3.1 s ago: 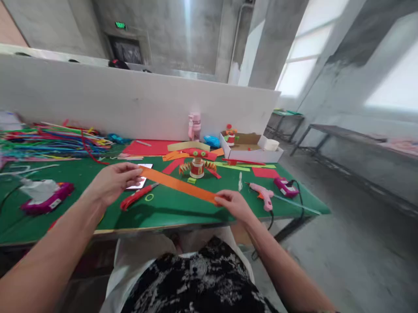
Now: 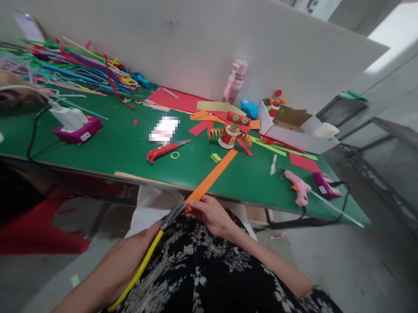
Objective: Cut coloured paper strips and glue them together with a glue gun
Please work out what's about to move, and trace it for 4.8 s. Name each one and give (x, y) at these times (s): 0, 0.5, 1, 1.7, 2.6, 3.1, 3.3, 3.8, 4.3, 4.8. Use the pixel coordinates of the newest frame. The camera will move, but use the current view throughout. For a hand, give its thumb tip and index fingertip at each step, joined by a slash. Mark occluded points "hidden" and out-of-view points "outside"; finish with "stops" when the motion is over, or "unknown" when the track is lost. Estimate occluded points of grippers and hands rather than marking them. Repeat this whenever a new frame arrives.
orange paper strip: (213, 177) (210, 178) (211, 177) (211, 178) (211, 181) (209, 183) (209, 183) (207, 186) stops
yellow-handled scissors: (156, 240) (163, 236) stops
left hand: (159, 244)/(169, 223) (163, 244)/(176, 218) (164, 244)/(174, 222) (164, 243)/(177, 217) (163, 246)/(175, 224) (164, 246)/(176, 224) (164, 248)/(174, 229) (165, 244)/(176, 224) (165, 244)/(177, 222) (167, 246)/(176, 229)

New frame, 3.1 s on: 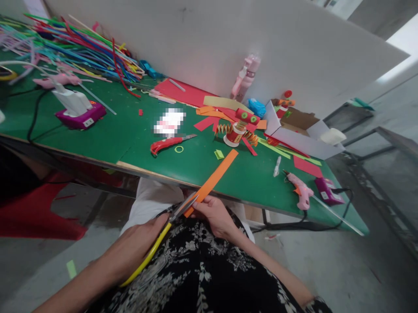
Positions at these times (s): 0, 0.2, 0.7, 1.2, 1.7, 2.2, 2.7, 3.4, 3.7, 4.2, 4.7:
orange paper strip: (213, 181) (213, 181) (211, 184) (210, 185) (210, 185) (209, 187) (205, 190) (205, 190) (204, 189) (203, 193) (204, 193)
left hand: (164, 241)/(176, 219) (164, 243)/(174, 224) (165, 239)/(176, 219) (165, 239)/(178, 217) (168, 241)/(176, 224) (167, 240)/(176, 221) (167, 236)/(178, 214) (170, 240)/(178, 222) (163, 238)/(174, 221) (159, 237)/(172, 219) (167, 233)/(177, 218)
right hand: (189, 203)/(188, 203) (189, 203)/(188, 202) (190, 200)/(190, 201) (188, 204)/(187, 204) (192, 200)/(190, 201) (194, 197)/(191, 200) (191, 201)/(188, 203) (191, 201)/(188, 202) (196, 195)/(194, 196) stops

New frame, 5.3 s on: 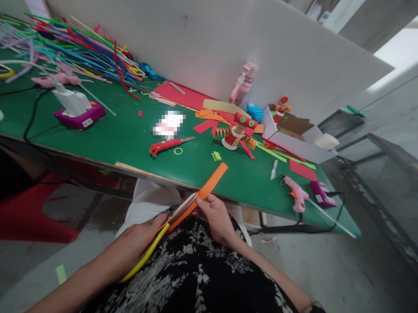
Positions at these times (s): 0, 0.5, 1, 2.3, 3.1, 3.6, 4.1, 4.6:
yellow-handled scissors: (163, 232) (160, 235) (165, 231) (160, 234) (168, 228) (165, 232) (170, 227) (169, 228)
thin orange paper sliver: hidden hidden (155, 237) (148, 244) (153, 247) (148, 250) (151, 251) (147, 255)
left hand: (164, 240)/(173, 226) (160, 239)/(171, 224) (166, 237)/(174, 219) (158, 246)/(172, 221) (170, 236)/(181, 219) (165, 241)/(176, 219) (172, 237)/(183, 212) (169, 236)/(179, 221)

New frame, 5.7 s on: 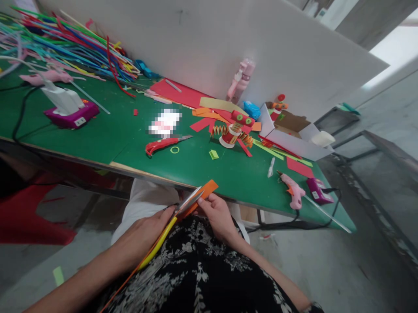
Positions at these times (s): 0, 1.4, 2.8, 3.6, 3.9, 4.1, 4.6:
orange paper strip: (197, 202) (195, 205) (195, 208) (275, 157) (240, 182) (232, 190) (259, 195)
yellow-handled scissors: (170, 225) (172, 225) (172, 226) (146, 192) (172, 200) (185, 202) (191, 210)
thin orange paper sliver: (138, 266) (139, 266) (138, 268) (129, 215) (148, 229) (166, 222) (173, 229)
left hand: (171, 232)/(181, 214) (172, 231)/(182, 215) (172, 235)/(181, 218) (154, 192)/(155, 181) (177, 203)/(181, 193) (186, 204)/(196, 190) (193, 211)/(203, 196)
right hand: (195, 197)/(195, 200) (197, 196)/(194, 199) (198, 197)/(196, 203) (284, 172)/(289, 177) (256, 211)/(255, 214) (256, 223)/(255, 225) (260, 227)/(257, 229)

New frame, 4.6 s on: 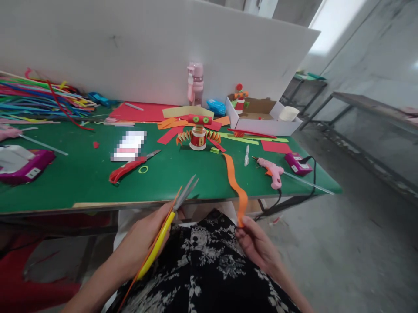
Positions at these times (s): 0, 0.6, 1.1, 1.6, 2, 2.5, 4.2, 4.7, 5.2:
orange paper strip: (235, 186) (198, 182) (196, 182) (195, 181) (196, 181) (194, 184) (191, 192) stops
yellow-handled scissors: (167, 224) (145, 249) (155, 250) (155, 248) (155, 247) hidden (152, 248) (155, 245) (156, 244)
thin orange paper sliver: (149, 250) (122, 285) (128, 295) (129, 292) (128, 292) hidden (135, 273) stops
left hand: (169, 225)/(179, 205) (148, 256)/(159, 227) (156, 261)/(167, 228) (157, 256)/(168, 230) (155, 257)/(166, 238) unknown
right hand: (241, 218)/(242, 220) (177, 211)/(183, 209) (174, 212)/(177, 211) (173, 213)/(176, 211) (174, 213)/(177, 211) (177, 206)/(180, 207) (176, 208)/(178, 209) (174, 211)/(176, 212) (178, 205)/(180, 208)

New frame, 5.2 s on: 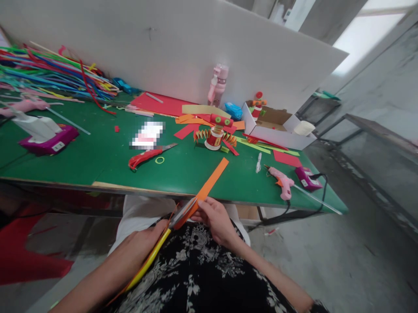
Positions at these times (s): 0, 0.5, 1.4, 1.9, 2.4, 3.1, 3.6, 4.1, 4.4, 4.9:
orange paper strip: (204, 191) (205, 192) (202, 197) stops

